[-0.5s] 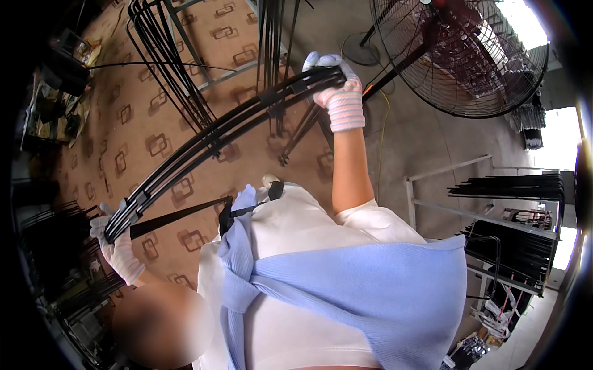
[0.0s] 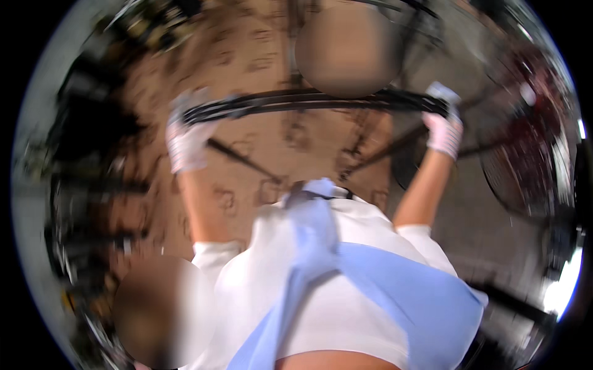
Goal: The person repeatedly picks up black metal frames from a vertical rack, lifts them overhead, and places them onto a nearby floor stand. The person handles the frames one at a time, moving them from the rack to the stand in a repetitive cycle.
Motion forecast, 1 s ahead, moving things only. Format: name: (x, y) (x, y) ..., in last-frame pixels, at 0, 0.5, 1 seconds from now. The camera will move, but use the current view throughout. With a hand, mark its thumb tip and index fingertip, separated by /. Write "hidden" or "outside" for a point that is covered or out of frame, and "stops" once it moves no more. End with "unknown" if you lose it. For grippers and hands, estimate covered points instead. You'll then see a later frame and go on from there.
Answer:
bundle of black metal frames: (315, 99) (319, 88) (355, 37)
left hand: (183, 100)/(183, 96) (184, 94)/(190, 86) (254, 19)/(260, 13)
right hand: (446, 95)/(452, 95) (460, 98)/(467, 101) (458, 66)/(462, 64)

